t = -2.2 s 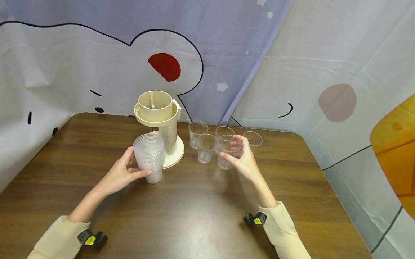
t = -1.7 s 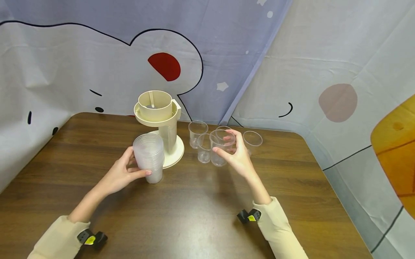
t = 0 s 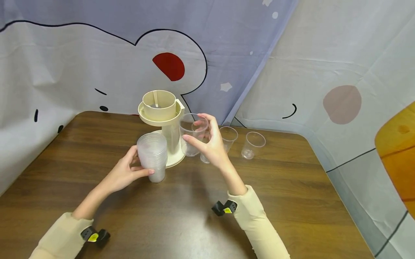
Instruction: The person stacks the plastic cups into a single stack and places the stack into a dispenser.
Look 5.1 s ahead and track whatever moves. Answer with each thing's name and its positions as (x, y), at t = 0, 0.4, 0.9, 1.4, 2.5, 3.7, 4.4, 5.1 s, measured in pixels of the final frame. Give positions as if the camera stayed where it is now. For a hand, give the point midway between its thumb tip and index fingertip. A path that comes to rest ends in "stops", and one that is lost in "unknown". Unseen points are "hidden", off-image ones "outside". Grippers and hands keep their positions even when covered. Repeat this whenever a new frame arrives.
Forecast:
clear plastic cup: (193, 133) (188, 131) (181, 127) (173, 124) (159, 127) (154, 135) (153, 140) (152, 142)
right hand: (192, 126) (187, 123) (180, 120) (174, 118) (161, 123) (156, 130) (156, 132) (155, 136)

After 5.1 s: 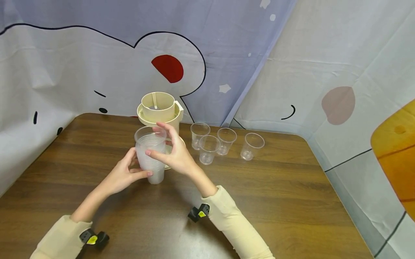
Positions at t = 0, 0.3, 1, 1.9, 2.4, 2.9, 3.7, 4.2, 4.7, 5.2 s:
right hand: (154, 137) (153, 139) (153, 141) (154, 142) (158, 142) (169, 140) (191, 137) (201, 138) (210, 137) (213, 139)

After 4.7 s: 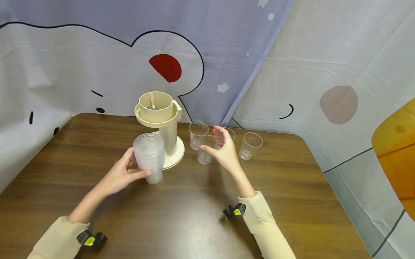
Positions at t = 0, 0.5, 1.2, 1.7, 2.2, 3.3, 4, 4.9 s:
clear plastic cup: (206, 150) (206, 150) (206, 150) (203, 151) (203, 150) (202, 151) (199, 145) (191, 138)
right hand: (208, 137) (212, 139) (212, 144) (210, 146) (206, 146) (205, 145) (201, 139) (193, 133)

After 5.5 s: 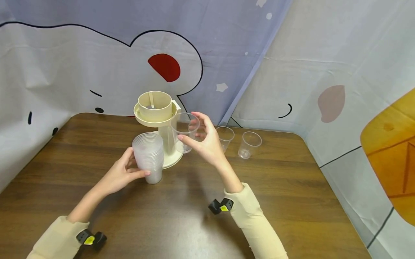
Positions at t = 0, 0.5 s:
right hand: (186, 125) (182, 118)

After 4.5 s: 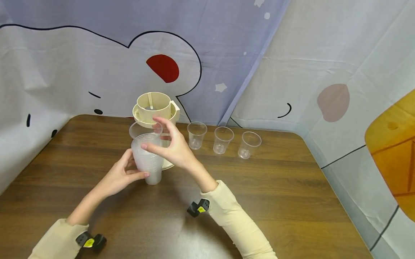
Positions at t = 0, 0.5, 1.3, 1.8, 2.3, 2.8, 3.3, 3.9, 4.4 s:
clear plastic cup: (147, 139) (147, 142) (147, 144) stops
right hand: (151, 131) (150, 135) (150, 139) stops

